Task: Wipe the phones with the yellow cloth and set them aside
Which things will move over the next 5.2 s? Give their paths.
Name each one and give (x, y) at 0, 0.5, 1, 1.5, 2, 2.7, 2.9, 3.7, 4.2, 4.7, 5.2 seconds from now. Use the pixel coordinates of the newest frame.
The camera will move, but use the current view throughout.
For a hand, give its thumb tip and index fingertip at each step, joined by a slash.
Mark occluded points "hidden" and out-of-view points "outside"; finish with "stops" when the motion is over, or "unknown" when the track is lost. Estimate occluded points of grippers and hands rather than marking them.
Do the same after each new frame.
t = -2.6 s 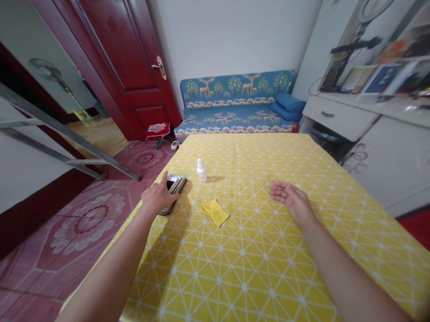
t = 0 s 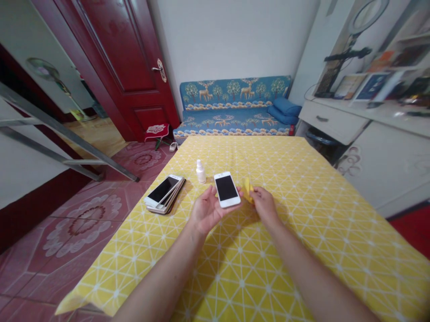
yellow cloth: (247, 189) (262, 185) (260, 189) (255, 183) (249, 188) (242, 191) (238, 195) (245, 191) (246, 188) (267, 191) (262, 188)
small white iPhone: (227, 190) (243, 191) (250, 195) (252, 198) (250, 198) (240, 186) (235, 183) (244, 191) (248, 204) (251, 207) (245, 202)
left hand: (216, 184)/(230, 180) (236, 189)/(246, 184) (245, 193)/(250, 186) (249, 197)/(256, 188) (247, 196)/(254, 198) (240, 191)/(242, 187) (235, 187)/(236, 182) (240, 190)/(246, 187) (248, 197)/(252, 197) (249, 200)/(255, 201) (242, 195)/(244, 197)
right hand: (248, 192)/(249, 193) (266, 185)/(264, 184) (260, 189)/(256, 180) (258, 189)/(253, 178) (259, 193)/(248, 187) (250, 197)/(241, 190) (247, 200)/(236, 194) (256, 197)/(245, 188) (256, 195)/(245, 187) (272, 192)/(266, 188) (268, 190)/(260, 184)

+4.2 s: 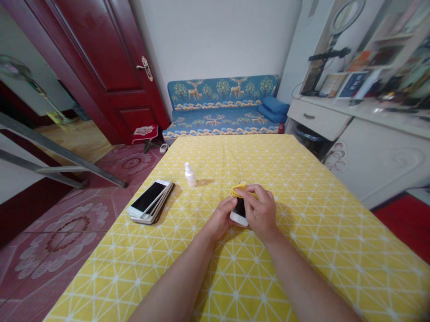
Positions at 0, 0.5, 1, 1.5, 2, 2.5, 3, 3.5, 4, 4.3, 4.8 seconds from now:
yellow cloth: (237, 191) (259, 193) (251, 191) (229, 202) (227, 201) (244, 204) (212, 213) (231, 193) (236, 192) (225, 206) (230, 218)
small white iPhone: (240, 207) (243, 211) (237, 205) (227, 195) (224, 193) (223, 193) (220, 195) (233, 211) (230, 203) (222, 197) (214, 194)
left hand: (239, 200)/(244, 199) (240, 203)/(247, 203) (234, 198)/(236, 200) (228, 193)/(231, 196) (229, 194)/(226, 196) (226, 194)/(223, 188) (214, 191)/(229, 189) (228, 191)/(243, 197) (224, 191)/(237, 190) (214, 188)/(231, 184) (206, 187)/(216, 180)
right hand: (248, 197)/(236, 190) (264, 194)/(258, 190) (260, 193)/(252, 186) (242, 208)/(231, 200) (242, 208)/(230, 200) (249, 201)/(243, 198) (223, 217)/(213, 213) (240, 200)/(231, 191) (246, 199)/(237, 191) (235, 210)/(224, 206) (237, 214)/(234, 219)

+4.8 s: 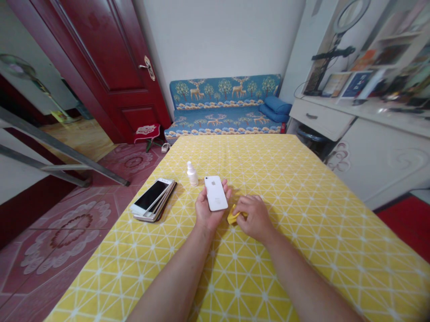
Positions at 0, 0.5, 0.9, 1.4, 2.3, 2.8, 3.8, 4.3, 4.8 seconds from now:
yellow cloth: (233, 216) (239, 219) (239, 219) (243, 210) (245, 211) (240, 214) stops
small white iPhone: (216, 193) (231, 192) (256, 183) (263, 180) (263, 170) stops
larger white phone: (151, 195) (151, 195) (151, 195) (151, 195) (151, 195) (151, 195) (160, 190) (199, 187) (214, 195)
left hand: (208, 186)/(218, 179) (230, 193)/(227, 179) (248, 209)/(245, 193) (250, 214)/(254, 205) (251, 206)/(248, 197) (194, 185)/(197, 178) (166, 197)/(145, 190) (211, 194)/(202, 191) (216, 194)/(216, 189)
right hand: (239, 213)/(236, 218) (237, 201)/(234, 196) (264, 185)/(260, 186) (261, 182)/(272, 182) (259, 173)/(272, 170) (261, 179)/(274, 169) (262, 179)/(272, 172) (269, 177)/(274, 172) (234, 221)/(232, 211)

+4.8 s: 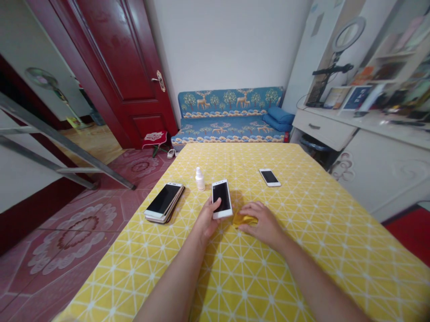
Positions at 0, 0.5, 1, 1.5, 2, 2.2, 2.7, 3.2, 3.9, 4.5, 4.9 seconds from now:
yellow cloth: (245, 219) (264, 200) (230, 214) (250, 196) (255, 192) (249, 195) (234, 208) (241, 207) (252, 195) (245, 208) (241, 206)
larger white phone: (221, 199) (232, 199) (232, 197) (242, 207) (247, 216) (247, 218) (236, 198) (229, 194) (246, 216) (232, 195) (235, 200)
left hand: (223, 198)/(223, 194) (223, 195)/(235, 194) (226, 197)/(232, 192) (234, 203)/(242, 197) (245, 214)/(250, 202) (244, 214)/(251, 205) (238, 209)/(235, 191) (223, 196)/(228, 188) (242, 218)/(249, 200) (228, 201)/(228, 189) (233, 204)/(235, 195)
right hand: (239, 225)/(238, 215) (262, 200)/(258, 195) (237, 218)/(229, 213) (254, 201)/(250, 192) (258, 201)/(254, 186) (257, 205)/(248, 194) (245, 216)/(233, 207) (251, 213)/(238, 205) (259, 203)/(251, 190) (253, 216)/(243, 208) (249, 213)/(239, 204)

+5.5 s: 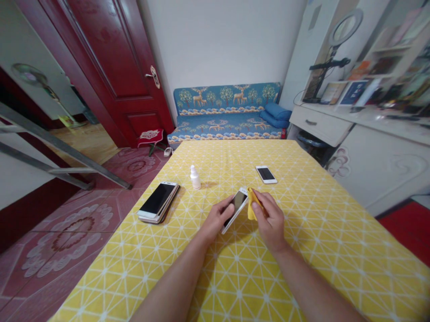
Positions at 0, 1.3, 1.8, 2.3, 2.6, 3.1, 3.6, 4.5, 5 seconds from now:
yellow cloth: (253, 203) (245, 194) (227, 210) (221, 219) (233, 208) (241, 198) (236, 205) (238, 203) (245, 223)
larger white phone: (234, 209) (236, 218) (232, 207) (225, 203) (224, 204) (235, 218) (226, 202) (230, 208) (226, 198)
left hand: (235, 206)/(239, 195) (229, 202)/(250, 225) (224, 196)/(241, 210) (215, 193)/(229, 200) (215, 194)/(230, 198) (232, 201)/(244, 214) (220, 194)/(232, 196) (225, 199)/(231, 201) (222, 200)/(225, 197)
right hand: (255, 204)/(252, 191) (251, 203)/(245, 191) (235, 218)/(225, 208) (231, 225)/(219, 221) (241, 212)/(231, 208) (248, 206)/(239, 195) (243, 210)/(235, 204) (247, 209)/(239, 201) (244, 204)/(240, 208)

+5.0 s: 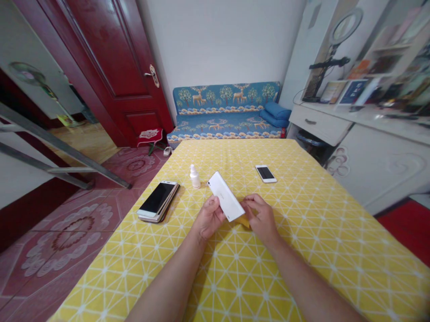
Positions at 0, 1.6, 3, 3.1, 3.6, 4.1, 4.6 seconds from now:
yellow cloth: (246, 222) (246, 222) (246, 222) (246, 222) (233, 216) stops
larger white phone: (226, 197) (286, 172) (276, 173) stops
left hand: (222, 198)/(225, 196) (236, 204)/(238, 201) (237, 203)/(238, 200) (237, 204)/(237, 200) (217, 196)/(223, 194) (172, 193)/(159, 188) (170, 198)/(156, 189)
right hand: (244, 203)/(240, 207) (297, 177)/(295, 180) (286, 178)/(286, 180) (285, 178)/(288, 177) (231, 226)/(235, 216) (235, 218)/(234, 216) (235, 217)/(234, 216)

